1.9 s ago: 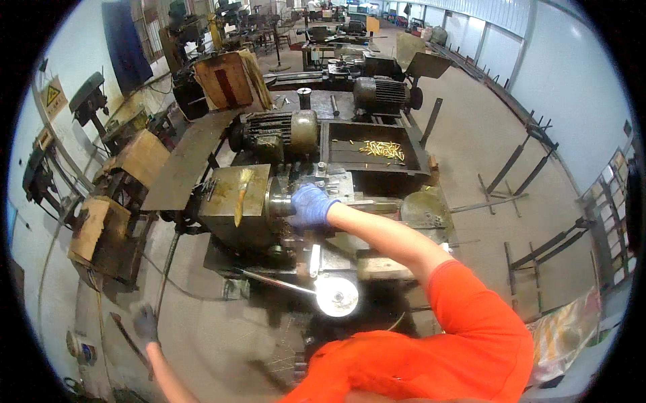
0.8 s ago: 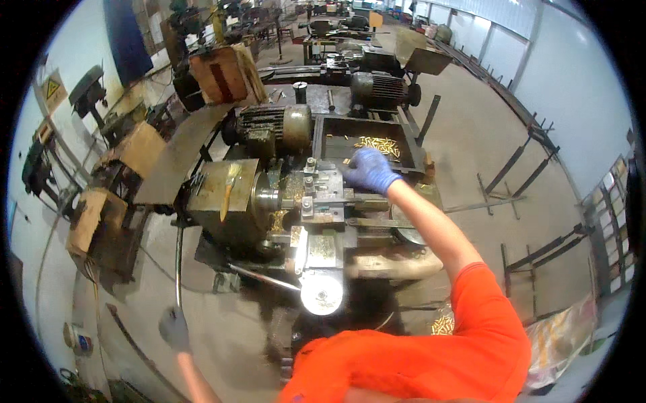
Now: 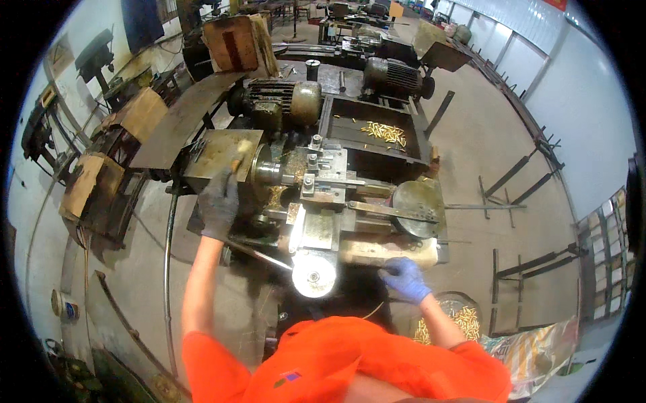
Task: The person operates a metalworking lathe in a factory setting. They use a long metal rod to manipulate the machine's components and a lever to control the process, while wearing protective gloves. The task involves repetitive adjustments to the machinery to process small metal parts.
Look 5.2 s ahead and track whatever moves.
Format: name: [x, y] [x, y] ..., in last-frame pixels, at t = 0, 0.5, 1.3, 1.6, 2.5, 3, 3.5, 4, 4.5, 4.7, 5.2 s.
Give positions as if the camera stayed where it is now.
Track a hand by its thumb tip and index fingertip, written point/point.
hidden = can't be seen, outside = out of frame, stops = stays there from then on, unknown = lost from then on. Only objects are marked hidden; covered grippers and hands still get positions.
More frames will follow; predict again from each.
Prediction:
wooden-handled paintbrush: [236, 161] [280, 167] [278, 141] [278, 132] [230, 159] stops
left hand: [234, 177]/[231, 169] [294, 178]/[292, 177] [290, 153]/[288, 151] [278, 133]/[276, 131] [256, 224]/[254, 216] [261, 230]/[254, 227] [267, 233]/[264, 231] [275, 223]/[271, 218] [354, 249]/[346, 253] [349, 250]/[344, 254] [344, 243]/[339, 253]
right hand: [380, 274]/[387, 268] [386, 275]/[391, 271] [400, 281]/[405, 279] [401, 280]/[406, 277] [456, 293]/[457, 295] [443, 314]/[448, 315] [436, 312]/[442, 312] [440, 298]/[445, 294] [345, 280]/[349, 263] [342, 275]/[346, 262] [337, 270]/[341, 258]

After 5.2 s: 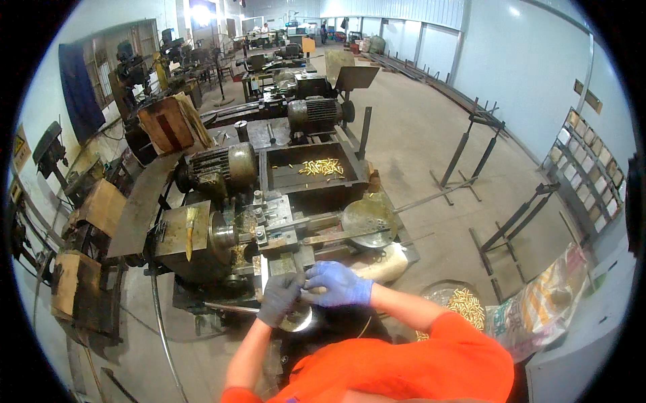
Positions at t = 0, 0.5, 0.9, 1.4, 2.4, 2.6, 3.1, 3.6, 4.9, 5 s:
long dark metal rod lever: [161, 327] [161, 327] [161, 327] [161, 327] [162, 326] [162, 325] [161, 325] [139, 327] stops
left hand: [304, 276]/[305, 286] [275, 284]/[277, 288] [287, 285]/[288, 288] [282, 289]/[283, 291] [181, 359]/[183, 366] [181, 359]/[183, 365] [182, 367]/[177, 369] [144, 368]/[140, 365] [145, 354]/[133, 351] [146, 357]/[132, 354]
right hand: [307, 300]/[307, 290] [300, 296]/[301, 289] [292, 301]/[299, 293] [295, 304]/[306, 296] [248, 247]/[255, 234] [249, 247]/[255, 233] [243, 250]/[252, 236] [232, 251]/[246, 239] stops

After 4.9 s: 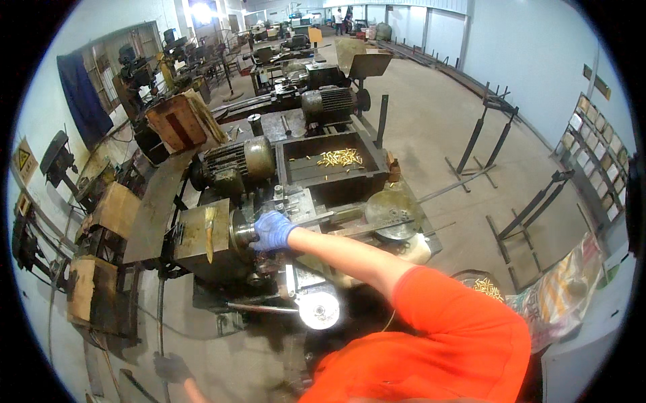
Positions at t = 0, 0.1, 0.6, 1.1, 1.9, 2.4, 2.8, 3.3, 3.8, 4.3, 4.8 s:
long dark metal rod lever: [160, 327] [159, 330] [159, 343] stops
shiny steel lever with round hub: [260, 307] [260, 307] [260, 307] [260, 307] [254, 309] [250, 310] [248, 312] [250, 312] [249, 310] [258, 331] [264, 347]
steel lever on large disc: [456, 183] [456, 183] [456, 183] [456, 183] [461, 212] [480, 253] [479, 256] [481, 264] [461, 237] [469, 208] [481, 232]
lathe tool carriage: [298, 211] [298, 211] [298, 211] [298, 211] [292, 218] [285, 224] [283, 224] [283, 224] [286, 221] [297, 227] [296, 234]
left hand: [166, 356]/[153, 353] [167, 359]/[153, 357] [229, 326]/[223, 327] [219, 311]/[216, 310] [212, 290]/[211, 290] [212, 287]/[211, 290] [210, 287]/[211, 289] [210, 287]/[210, 287] [219, 291]/[215, 292] [221, 336]/[223, 341] [228, 357]/[230, 361]
right hand: [254, 247]/[265, 234] [253, 249]/[266, 237] [357, 234]/[365, 231] [435, 226]/[440, 225] [450, 215]/[456, 214] [495, 265]/[502, 265] [493, 271]/[501, 271] [490, 277]/[499, 276] [458, 239]/[463, 235] [472, 208]/[476, 205] [493, 234]/[498, 229]

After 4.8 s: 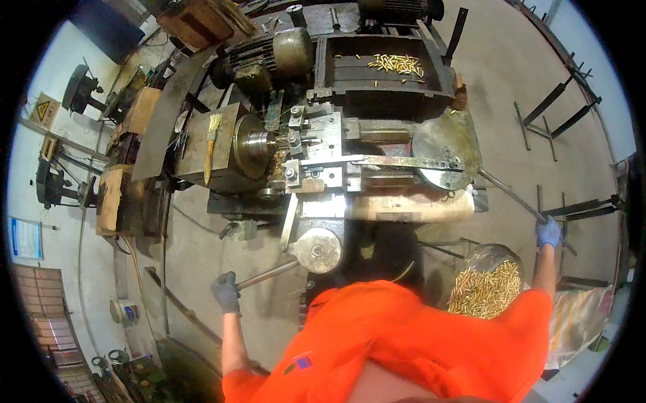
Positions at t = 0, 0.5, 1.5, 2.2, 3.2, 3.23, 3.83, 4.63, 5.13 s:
shiny steel lever with round hub: [259, 278] [256, 278] [264, 269] [271, 266] [272, 268] stops
steel lever on large disc: [531, 210] [526, 218] [527, 223] [528, 228] [526, 233] [526, 233] [525, 239] [520, 242] [519, 248]
left hand: [231, 273]/[233, 277] [230, 273]/[233, 277] [247, 254]/[247, 256] [253, 253]/[253, 252] stops
right hand: [541, 220]/[548, 216] [540, 232]/[545, 233] [535, 236]/[541, 240] [534, 240]/[541, 243] [531, 249]/[539, 253] [531, 250]/[539, 254] [529, 257]/[537, 260] [526, 266]/[534, 269] [522, 270]/[531, 274]

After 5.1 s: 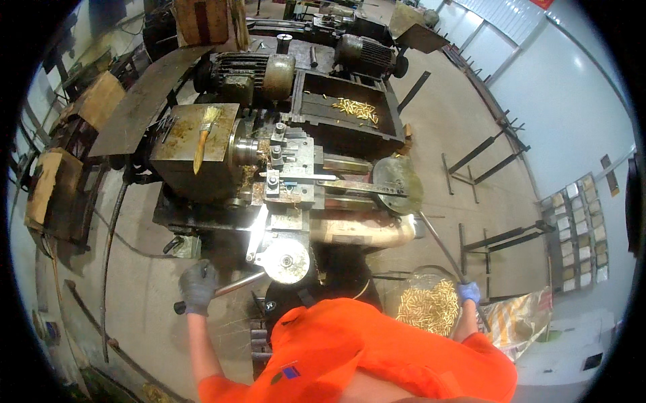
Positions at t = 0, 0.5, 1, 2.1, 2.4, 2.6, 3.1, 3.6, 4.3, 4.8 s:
shiny steel lever with round hub: [230, 288] [231, 288] [213, 293] [243, 334] [244, 334] [244, 331] [264, 304] [266, 302] stops
steel lever on large disc: [454, 266] [454, 268] [443, 248] [457, 205] [457, 210] [458, 217] [453, 236] [460, 248] [460, 253] [461, 257]
lathe tool carriage: [291, 167] [292, 166] [286, 168] [278, 191] [277, 191] [276, 188] [283, 182] stops
left hand: [211, 267]/[207, 263] [211, 267]/[208, 267] [179, 279]/[179, 277] [225, 343]/[233, 354] [227, 345]/[235, 355] [230, 339]/[237, 352] [277, 302]/[272, 296] stops
right hand: [459, 284]/[467, 287] [459, 288]/[466, 291] [438, 243]/[446, 242] [452, 199]/[458, 205] [453, 205]/[459, 211] [455, 212]/[459, 216] [455, 238]/[460, 240] [469, 263]/[476, 266] [469, 268]/[475, 271] [469, 272]/[474, 275]

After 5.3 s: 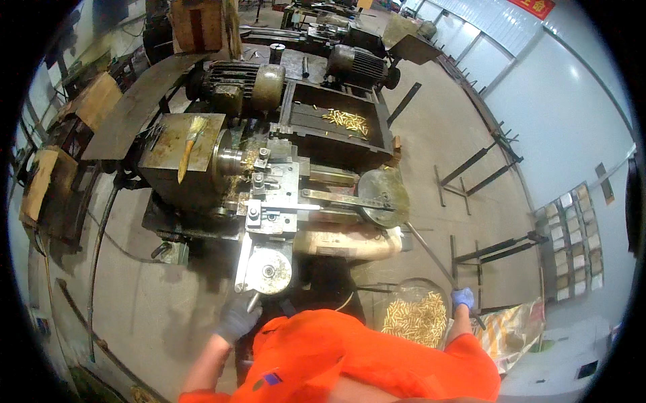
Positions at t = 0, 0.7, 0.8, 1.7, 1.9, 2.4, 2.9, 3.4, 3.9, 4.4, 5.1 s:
shiny steel lever with round hub: [249, 307] [246, 307] [245, 307] [228, 340] [237, 334] [207, 302] [200, 256] [196, 252] [208, 252] [215, 251] [215, 251]
steel lever on large disc: [449, 275] [445, 280] [444, 281] [436, 232] [436, 200] [429, 186] [430, 240] [420, 260] [438, 193] stops
lathe tool carriage: [274, 189] [271, 191] [271, 190] [268, 196] [274, 196] [280, 184] [273, 166] [269, 163] [282, 168] [289, 165] [289, 165]
left hand: [259, 308]/[257, 302] [257, 308]/[253, 302] [256, 308]/[253, 303] [216, 348]/[218, 353] [211, 348]/[218, 355] [161, 281]/[168, 292] [166, 208]/[165, 210] [165, 208]/[162, 212] [178, 210]/[174, 213] [163, 242]/[155, 240] [168, 249]/[165, 247]
right hand: [455, 290]/[462, 293] [449, 294]/[456, 298] [449, 295]/[456, 300] [429, 234]/[433, 229] [428, 201]/[433, 201] [423, 190]/[430, 189] [425, 239]/[434, 245] [413, 258]/[421, 263] [425, 199]/[433, 193] [414, 247]/[423, 239] [376, 194]/[379, 194]

